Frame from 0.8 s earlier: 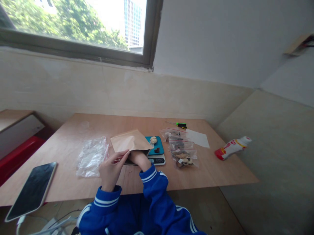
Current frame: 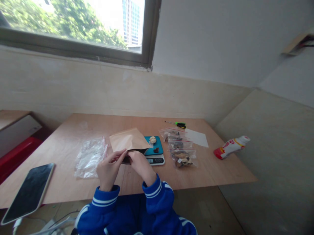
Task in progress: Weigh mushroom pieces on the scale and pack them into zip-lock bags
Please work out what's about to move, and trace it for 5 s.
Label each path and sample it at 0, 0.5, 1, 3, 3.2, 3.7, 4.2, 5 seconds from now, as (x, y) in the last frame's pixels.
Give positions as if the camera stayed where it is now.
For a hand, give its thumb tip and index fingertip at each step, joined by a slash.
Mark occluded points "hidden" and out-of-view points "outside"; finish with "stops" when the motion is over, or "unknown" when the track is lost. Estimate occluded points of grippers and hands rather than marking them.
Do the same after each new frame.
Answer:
tan oblong mushroom piece: hidden hidden hidden hidden hidden (126, 160) (163, 142) (158, 144)
left hand: (125, 153)/(124, 150) (120, 152)/(120, 150) (119, 152)/(118, 149) (120, 155)/(119, 153) (118, 155)/(118, 152) stops
right hand: (130, 157)/(122, 156) (153, 149)/(152, 147) (154, 150)/(150, 147) (121, 156)/(114, 151) (126, 160)/(117, 160) (128, 160)/(120, 158) (159, 142)/(159, 139) (160, 139)/(156, 140)

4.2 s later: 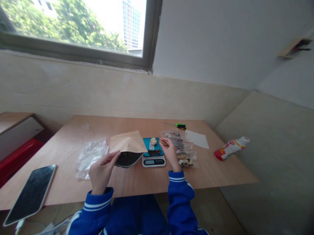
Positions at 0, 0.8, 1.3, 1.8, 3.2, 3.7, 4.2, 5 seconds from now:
left hand: (118, 155)/(117, 152) (120, 155)/(119, 152) (122, 158)/(123, 155) (123, 160)/(123, 157) (121, 152)/(121, 151) (117, 155)/(117, 153) (116, 155)/(115, 153) (119, 157)/(119, 154)
right hand: (160, 143)/(160, 140) (162, 141)/(157, 141) (122, 163)/(119, 161) (117, 151)/(111, 148) (149, 141)/(150, 137) (146, 142)/(143, 142) (147, 142)/(144, 141) (126, 164)/(118, 166)

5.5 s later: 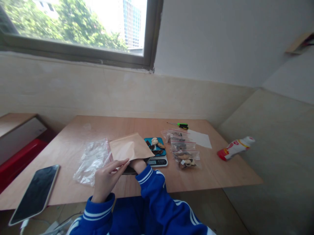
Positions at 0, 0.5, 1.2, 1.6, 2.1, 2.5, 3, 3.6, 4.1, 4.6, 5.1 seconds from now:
brown kraft paper pouch: (130, 148) (129, 146) (127, 145) (127, 144) (127, 142) stops
clear zip-lock bag: (92, 161) (92, 161) (92, 161) (92, 161) (92, 161) (95, 159) (102, 149) (151, 145) (144, 147) (144, 148) (143, 150)
left hand: (127, 165)/(128, 162) (124, 162)/(123, 159) (120, 159)/(119, 157) (120, 158)/(120, 156) (111, 163)/(113, 155) (100, 172)/(100, 172) (107, 157)/(105, 157) (143, 161)/(142, 164) (134, 156)/(133, 157) (133, 152)/(129, 158) (134, 152)/(129, 160)

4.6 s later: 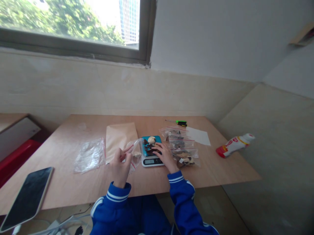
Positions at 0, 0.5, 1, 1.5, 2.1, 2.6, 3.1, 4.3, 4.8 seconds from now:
clear zip-lock bag: (135, 153) (135, 154) (136, 155) (133, 154) (127, 154) (130, 156) stops
round white mushroom piece: (152, 140) (152, 140) (152, 140) (152, 140) (152, 140) (152, 140) hidden (147, 137) (134, 154)
small reddish-brown mushroom piece: (158, 151) (158, 151) (158, 151) (158, 151) (141, 171) hidden hidden hidden hidden
tan oblong mushroom piece: (157, 147) (155, 149) (142, 151) hidden hidden hidden hidden hidden hidden
dark mushroom piece with pale stem: (149, 148) (149, 148) (149, 148) (149, 148) (149, 148) (149, 148) (150, 146) (153, 138) hidden
left hand: (130, 153)/(125, 160) (130, 152)/(125, 161) (132, 154)/(129, 159) (128, 153)/(126, 159) (119, 154)/(115, 161) (123, 154)/(120, 162) (126, 155)/(123, 161) (127, 153)/(124, 161) (124, 154)/(122, 159)
right hand: (154, 151)/(152, 148) (157, 147)/(156, 147) (147, 148)/(143, 148) (136, 157)/(126, 159) (141, 172)/(140, 166) (147, 151)/(146, 151) (148, 145)/(146, 137) (149, 140)/(148, 134) (147, 140)/(142, 139)

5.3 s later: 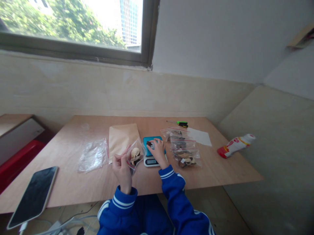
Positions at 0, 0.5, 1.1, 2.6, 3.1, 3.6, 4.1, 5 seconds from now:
clear zip-lock bag: (135, 155) (137, 158) (145, 166) (151, 165) (151, 165) (151, 162) (154, 161) (148, 162)
round white mushroom piece: (135, 153) (140, 154) (145, 160) (155, 160) (154, 160) (156, 159) (160, 159) (152, 162)
left hand: (126, 154)/(124, 160) (127, 152)/(124, 160) (133, 153)/(138, 157) (133, 156)/(134, 157) (133, 155)/(134, 159) (135, 153)/(135, 155) (143, 159)/(143, 157) (136, 158)/(137, 159)
right hand: (148, 145)/(149, 142) (148, 148)/(146, 139) (158, 151)/(157, 152) (175, 152)/(169, 154) (169, 154)/(164, 156) (168, 154)/(166, 157) (169, 152)/(167, 153) (155, 157)/(155, 155)

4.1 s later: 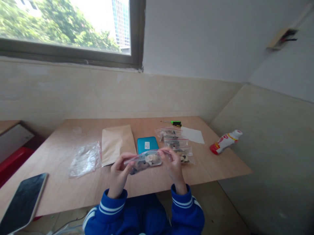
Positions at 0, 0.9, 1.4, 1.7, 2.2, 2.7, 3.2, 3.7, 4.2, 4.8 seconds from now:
clear zip-lock bag: (146, 161) (139, 162) (140, 164) (139, 165) (140, 166) (140, 166) (141, 166) (139, 167) stops
round white mushroom piece: (152, 159) (144, 163) (150, 163) (146, 167) hidden hidden hidden hidden (146, 168) (145, 167)
left hand: (134, 160)/(135, 158) (128, 159)/(128, 160) (137, 162)/(135, 156) (133, 160)/(133, 158) (137, 162)/(137, 156) (138, 162)/(138, 161) (138, 161)/(140, 162) (134, 161)/(136, 162) (135, 162)/(137, 159) (130, 161)/(133, 159)
right hand: (160, 151)/(159, 153) (147, 157)/(146, 155) (153, 154)/(152, 160) (146, 159)/(146, 156) (142, 159)/(142, 162) (141, 160)/(142, 162) (144, 157)/(142, 164) (140, 160)/(139, 163) (142, 158)/(140, 160) (145, 159)/(142, 159)

